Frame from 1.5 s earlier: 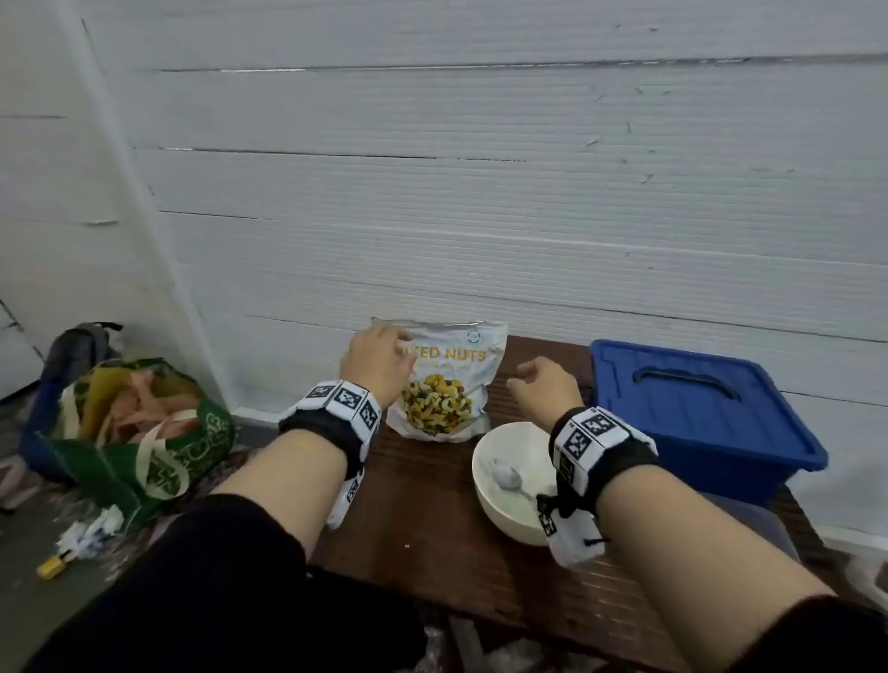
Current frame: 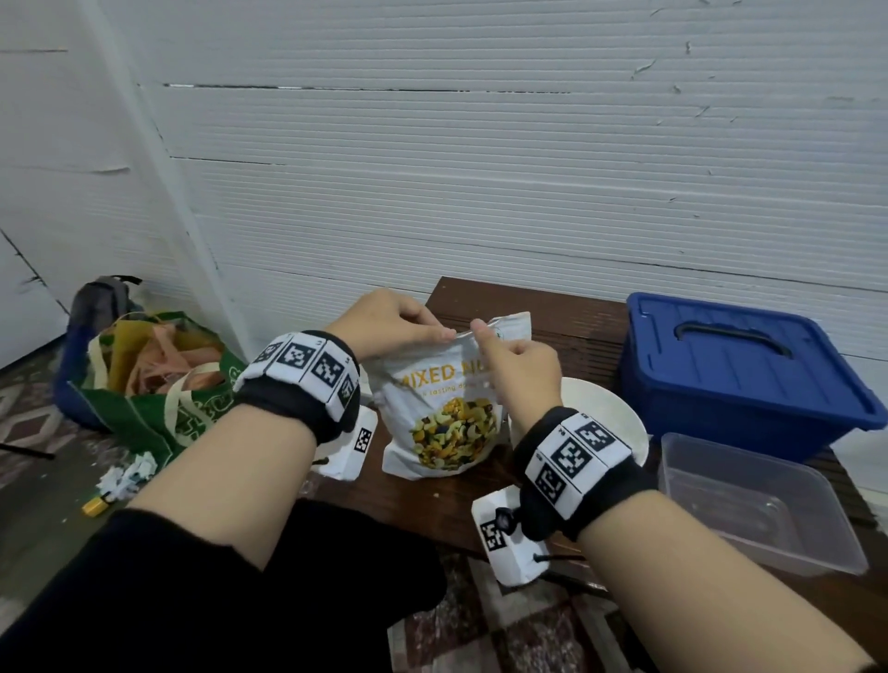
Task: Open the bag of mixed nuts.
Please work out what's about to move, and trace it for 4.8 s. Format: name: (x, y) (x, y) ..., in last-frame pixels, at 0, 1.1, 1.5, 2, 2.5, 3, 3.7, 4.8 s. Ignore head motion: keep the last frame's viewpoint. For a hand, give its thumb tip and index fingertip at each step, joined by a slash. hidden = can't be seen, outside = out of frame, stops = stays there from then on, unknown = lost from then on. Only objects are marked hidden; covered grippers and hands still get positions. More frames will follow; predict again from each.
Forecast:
white foil bag of mixed nuts: (444, 402) (436, 398) (442, 411) (440, 398) (433, 364) (443, 381) (448, 392) (462, 391)
left hand: (457, 338)/(445, 343) (448, 302)/(436, 294) (448, 327)/(441, 320) (428, 327)/(392, 349) (393, 293)/(403, 308) (414, 303)/(391, 296) (430, 306)/(409, 310) (426, 342)/(406, 310)
right hand: (469, 320)/(485, 373) (479, 304)/(514, 302) (478, 341)/(492, 339) (484, 336)/(489, 326) (481, 380)/(472, 361) (448, 285)/(469, 268) (475, 339)/(481, 326) (469, 315)/(457, 314)

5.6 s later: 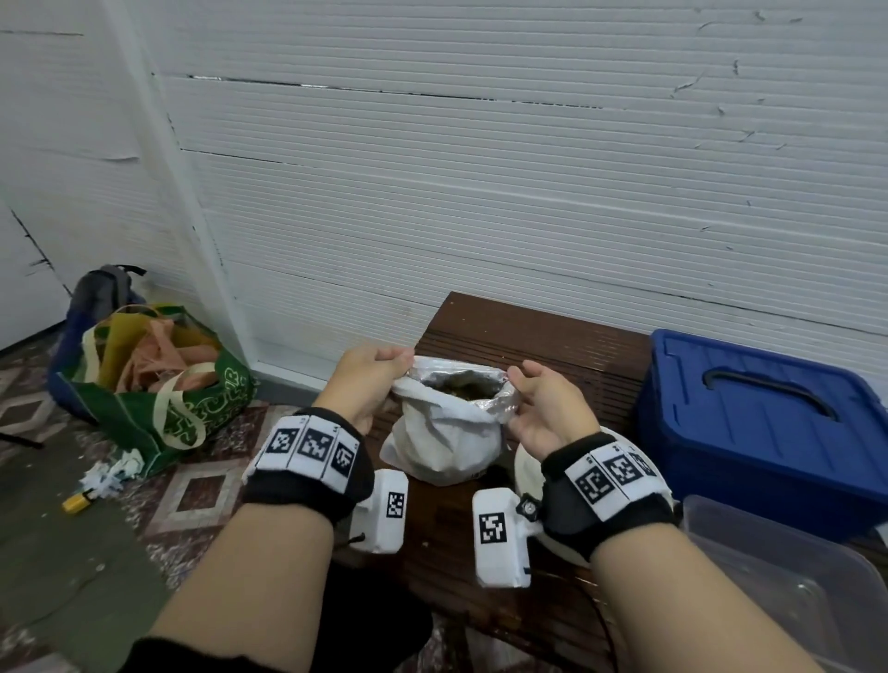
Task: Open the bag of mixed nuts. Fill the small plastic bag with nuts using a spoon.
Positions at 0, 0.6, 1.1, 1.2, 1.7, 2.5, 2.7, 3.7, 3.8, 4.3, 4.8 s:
white foil bag of mixed nuts: (448, 423) (449, 423) (443, 422) (444, 421) (445, 429) (442, 434) (436, 431) (436, 428) (439, 427) (446, 449) (461, 453)
left hand: (410, 356)/(416, 355) (410, 366)/(396, 378) (395, 384)/(411, 370) (393, 386)/(411, 372) (404, 389)/(422, 388) (403, 396)/(382, 376) (406, 362)/(407, 378) (415, 414)/(429, 356) (418, 421)/(434, 357) (431, 382)/(440, 340) (451, 373)/(457, 356)
right hand: (502, 385)/(511, 365) (507, 380)/(501, 378) (510, 405)/(519, 368) (508, 403)/(516, 369) (506, 383)/(505, 366) (500, 403)/(499, 373) (490, 380)/(487, 367) (499, 399)/(463, 365) (506, 394)/(462, 362) (488, 398)/(468, 371) (539, 394)/(541, 402)

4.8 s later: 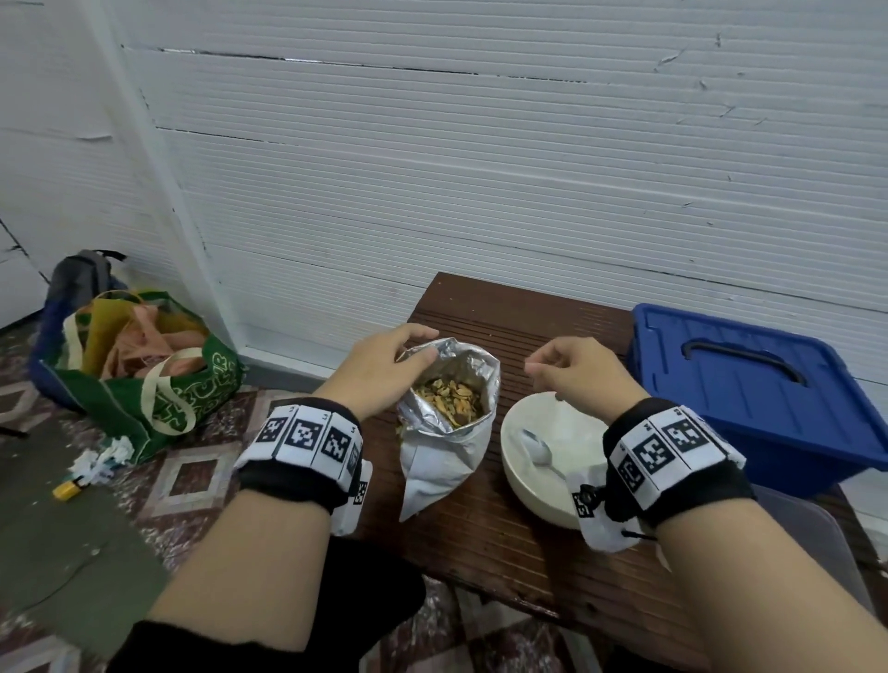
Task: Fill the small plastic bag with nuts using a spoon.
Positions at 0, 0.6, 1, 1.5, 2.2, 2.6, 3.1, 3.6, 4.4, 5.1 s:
white foil bag of mixed nuts: (448, 423) (451, 426) (449, 426) (450, 422) (442, 410) (461, 425) (465, 426) (463, 425) (468, 434) (468, 434)
metal spoon: (555, 468) (570, 475) (604, 392) (486, 369) (507, 372) stops
small clear plastic bag: hidden hidden hidden hidden hidden hidden hidden (585, 384) (505, 340) (469, 348)
left hand: (436, 346)/(443, 329) (428, 338)/(428, 343) (419, 339)/(432, 341) (414, 341)/(431, 345) (435, 332)/(428, 355) (433, 344)/(439, 371) (445, 337)/(443, 364) (446, 343)/(440, 364) (524, 366)/(500, 285) (513, 390)/(496, 304)
right hand: (523, 365)/(525, 372) (598, 488)/(604, 486) (630, 364)/(625, 379) (504, 354)/(510, 368) (471, 385)/(500, 380) (501, 385)/(492, 398) (511, 462)/(538, 463) (622, 388)/(607, 400) (530, 376)/(515, 391) (508, 333)/(500, 337)

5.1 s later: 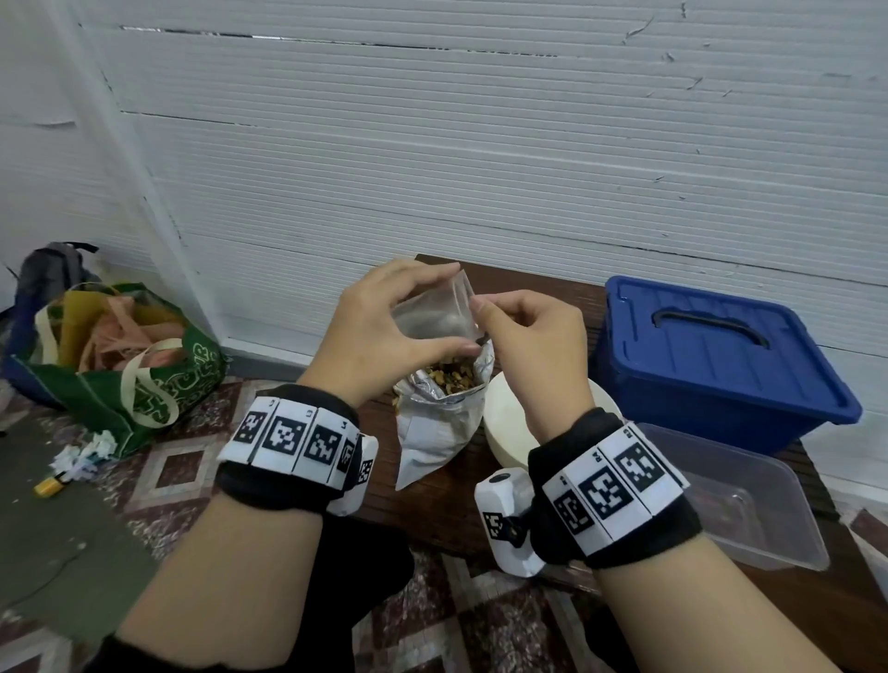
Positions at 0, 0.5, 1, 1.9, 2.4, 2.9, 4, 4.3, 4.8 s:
metal spoon: (479, 339) (479, 340) (504, 331) (519, 299) (497, 298) (494, 266) (482, 334) (504, 337) (536, 297)
small clear plastic bag: (437, 314) (396, 318) (398, 321) (412, 329) (429, 332) (415, 309) (406, 312) (407, 313) (410, 322)
left hand: (480, 352)/(463, 270) (431, 338)/(412, 287) (433, 343)/(418, 300) (445, 356)/(433, 310) (463, 353)/(447, 322) (453, 318)/(433, 296) (436, 318)/(424, 309) (436, 317)/(423, 308) (441, 332)/(426, 305)
right hand: (475, 299)/(467, 302) (486, 316)/(485, 336) (542, 294)/(521, 309) (572, 255)/(544, 270) (537, 256)/(513, 271) (540, 224)/(517, 233) (491, 310)/(480, 330) (540, 300)/(518, 312) (601, 253)/(572, 265)

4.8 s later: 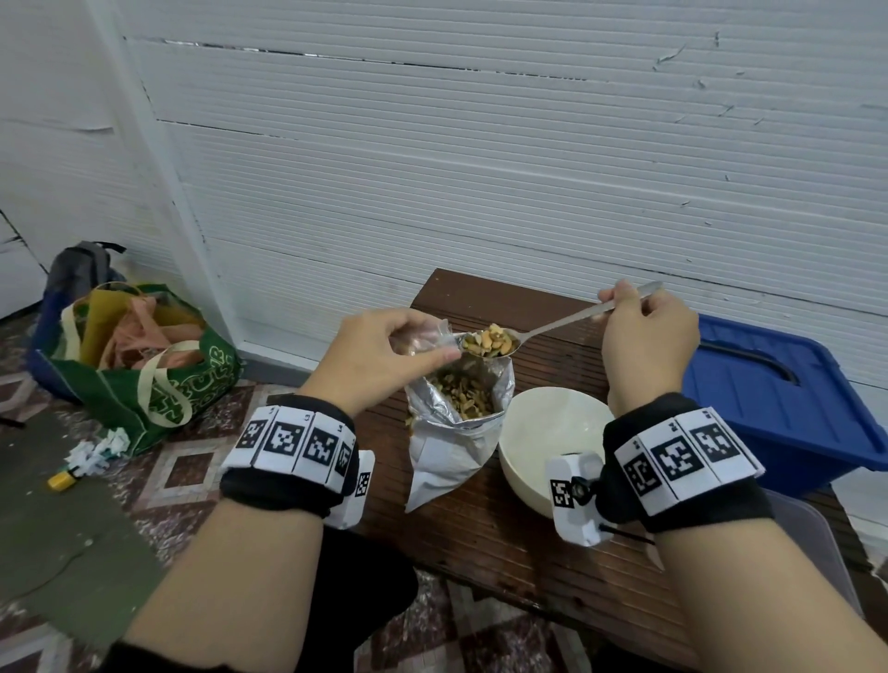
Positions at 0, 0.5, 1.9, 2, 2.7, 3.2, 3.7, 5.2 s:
metal spoon: (559, 323) (510, 321) (513, 359) (522, 358) (550, 313) (509, 303) (561, 268) hidden
small clear plastic bag: (430, 343) (446, 356) (427, 336) (427, 335) (432, 343) (441, 347) (425, 334) (521, 339)
left hand: (461, 356)/(446, 326) (483, 375)/(469, 345) (457, 334)/(440, 331) (456, 335)/(440, 331) (467, 356)/(450, 333) (482, 365)/(463, 334) (459, 335)/(437, 328) (521, 376)/(515, 312)
right hand: (629, 282)/(598, 293) (556, 274)/(530, 290) (541, 327)/(520, 343) (557, 324)/(536, 336) (619, 268)/(588, 280) (554, 250)/(528, 266) (631, 228)/(602, 237) (540, 298)/(527, 324)

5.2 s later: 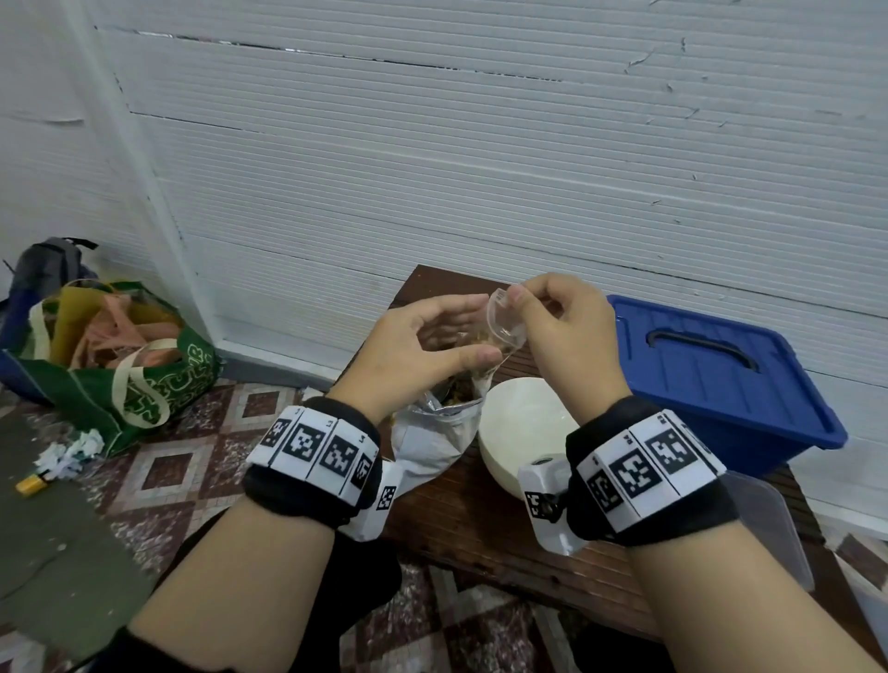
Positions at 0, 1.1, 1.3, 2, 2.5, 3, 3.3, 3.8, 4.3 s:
small clear plastic bag: (497, 327) (623, 409) (689, 438) (639, 478) (639, 477) (642, 479) (641, 486) (639, 496) (639, 496)
left hand: (496, 361)/(490, 302) (594, 430)/(584, 383) (572, 422)/(572, 389) (557, 436)/(560, 411) (557, 468)/(561, 436) (558, 472)/(559, 444) (555, 471)/(557, 442) stops
right hand: (513, 287)/(501, 312) (645, 366)/(637, 380) (700, 393)/(700, 419) (632, 442)/(641, 461) (639, 444)/(640, 457) (613, 521)/(627, 523) (617, 533)/(630, 536) (610, 424)/(620, 411) (626, 413)/(626, 420)

